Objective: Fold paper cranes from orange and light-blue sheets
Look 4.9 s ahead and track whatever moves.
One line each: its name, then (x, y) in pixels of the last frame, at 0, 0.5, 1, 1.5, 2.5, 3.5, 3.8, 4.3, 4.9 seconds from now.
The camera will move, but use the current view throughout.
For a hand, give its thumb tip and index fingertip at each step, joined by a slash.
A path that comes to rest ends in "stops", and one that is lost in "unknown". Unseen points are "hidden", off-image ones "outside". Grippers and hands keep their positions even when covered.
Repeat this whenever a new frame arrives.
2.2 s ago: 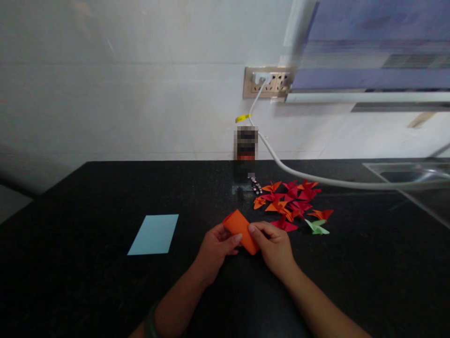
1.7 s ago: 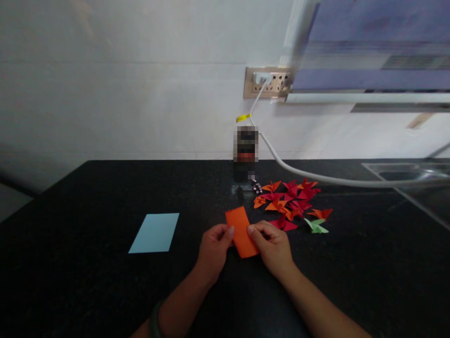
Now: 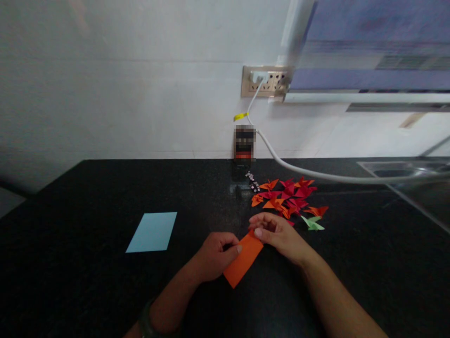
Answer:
orange origami paper sheet: (243, 258) (250, 216) (234, 233) (244, 233) (242, 240) (245, 232) (230, 219) (242, 227) (242, 230)
left hand: (241, 248)/(241, 259) (227, 219)/(226, 237) (232, 225)/(238, 228) (241, 238)/(248, 237) (240, 233)/(247, 240) (238, 236)/(239, 243) (226, 223)/(227, 232) (237, 232)/(238, 241) (237, 233)/(237, 242)
right hand: (253, 232)/(251, 225) (261, 216)/(261, 221) (241, 248)/(231, 248) (247, 228)/(246, 232) (245, 232)/(245, 237) (236, 241)/(239, 240) (248, 234)/(249, 236) (239, 238)/(241, 239) (246, 224)/(246, 238)

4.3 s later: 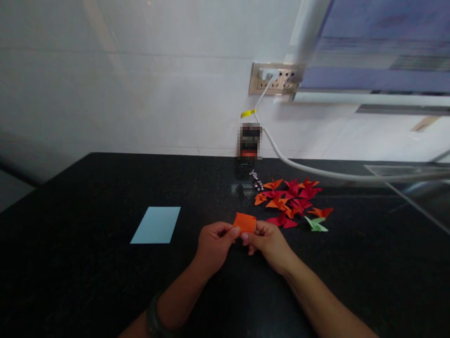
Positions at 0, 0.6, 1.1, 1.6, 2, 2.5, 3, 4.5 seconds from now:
orange origami paper sheet: (245, 224) (245, 227) (245, 231) (247, 218) (238, 229) (241, 233) (238, 242) (242, 243)
left hand: (240, 229)/(240, 238) (240, 230)/(240, 239) (240, 229)/(238, 237) (237, 223)/(241, 230) (238, 227)/(242, 225) (238, 228)/(239, 230) (236, 230)/(239, 231) (243, 232)/(242, 241)
right hand: (241, 235)/(243, 237) (249, 222)/(248, 235) (250, 223)/(252, 237) (250, 222)/(248, 224) (248, 231)/(240, 229) (247, 226)/(250, 228) (255, 234)/(245, 231) (245, 231)/(251, 239)

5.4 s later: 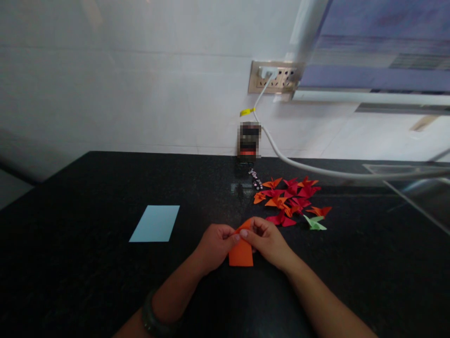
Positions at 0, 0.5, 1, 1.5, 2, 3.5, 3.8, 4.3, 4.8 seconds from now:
orange origami paper sheet: (242, 247) (244, 250) (235, 239) (239, 225) (243, 241) (240, 237) (240, 241) (241, 239) (243, 237)
left hand: (243, 235)/(242, 246) (246, 239)/(245, 251) (233, 223)/(233, 231) (225, 211)/(233, 228) (243, 235)/(247, 233) (239, 226)/(239, 228) (239, 231)/(239, 238) (237, 229)/(240, 238) (241, 230)/(240, 237)
right hand: (241, 232)/(246, 235) (259, 211)/(255, 219) (247, 227)/(248, 223) (251, 231)/(242, 230) (245, 226)/(243, 227) (240, 232)/(246, 233) (240, 233)/(244, 233) (250, 223)/(252, 231) (241, 232)/(245, 236)

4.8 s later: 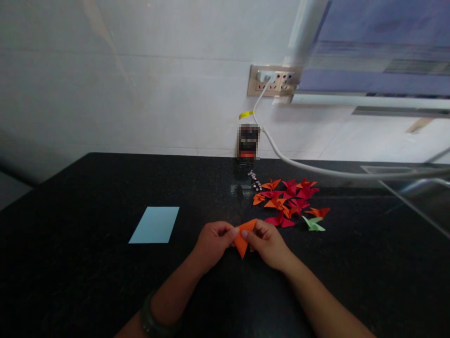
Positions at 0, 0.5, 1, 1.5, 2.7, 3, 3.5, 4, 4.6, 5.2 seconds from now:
orange origami paper sheet: (243, 238) (240, 234) (239, 232) (239, 230) (244, 235) (240, 234) (246, 244) (241, 227) (241, 226) (244, 227)
left hand: (240, 231)/(240, 238) (235, 223)/(237, 234) (234, 222)/(236, 230) (234, 220)/(236, 229) (237, 225)/(237, 236) (235, 228)/(236, 232) (241, 239)/(240, 249) (234, 225)/(233, 236) (234, 221)/(237, 234) (244, 236)/(244, 236)
right hand: (241, 233)/(244, 237) (246, 230)/(243, 229) (245, 231)/(243, 230) (242, 238)/(242, 232) (252, 219)/(246, 216) (241, 230)/(244, 234) (241, 235)/(244, 235) (240, 232)/(244, 236) (250, 222)/(247, 223) (251, 220)/(247, 215)

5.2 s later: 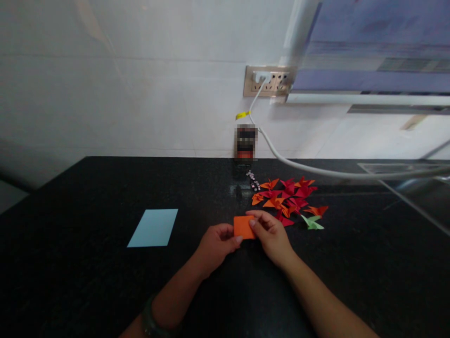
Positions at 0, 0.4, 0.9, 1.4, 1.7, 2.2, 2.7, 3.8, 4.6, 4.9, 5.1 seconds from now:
orange origami paper sheet: (243, 227) (236, 224) (237, 228) (242, 235) (239, 229) (238, 228) (238, 229) (240, 233) (239, 238) (238, 235) (239, 234)
left hand: (243, 237)/(243, 237) (235, 225)/(238, 229) (238, 229)/(242, 226) (236, 226)/(241, 228) (232, 223)/(235, 225) (237, 228)/(237, 222) (236, 228)/(236, 223) (236, 229)/(240, 226) (238, 231)/(238, 230) stops
right hand: (249, 220)/(246, 215) (246, 225)/(250, 220) (248, 226)/(241, 225) (247, 227)/(241, 225) (244, 228)/(250, 222) (245, 227)/(247, 221) (245, 228)/(246, 222) (248, 232)/(238, 228) (249, 237)/(243, 242) (240, 231)/(245, 226) (243, 228)/(243, 237)

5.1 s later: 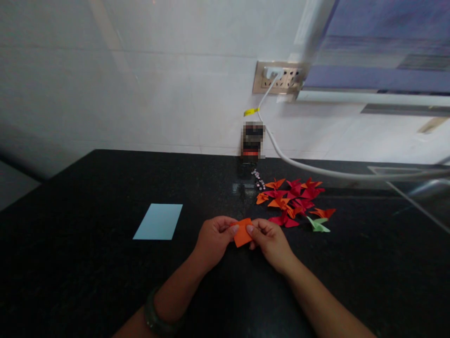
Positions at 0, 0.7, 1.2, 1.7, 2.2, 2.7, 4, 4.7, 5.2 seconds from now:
orange origami paper sheet: (243, 232) (237, 226) (238, 225) (238, 225) (242, 226) (243, 227) (243, 228) (244, 223) (246, 228)
left hand: (241, 227)/(241, 226) (237, 226)/(239, 229) (239, 227)/(240, 231) (239, 227)/(242, 230) (244, 228)/(248, 235) (246, 232)/(246, 245) (238, 223)/(236, 223) (241, 228)/(242, 230) (242, 231)/(237, 215)
right hand: (247, 226)/(247, 235) (246, 245)/(242, 228) (248, 242)/(241, 231) (249, 240)/(242, 232) (253, 228)/(250, 233) (252, 228)/(249, 233) (247, 235)/(245, 234) (250, 230)/(249, 238) (239, 239)/(245, 234)

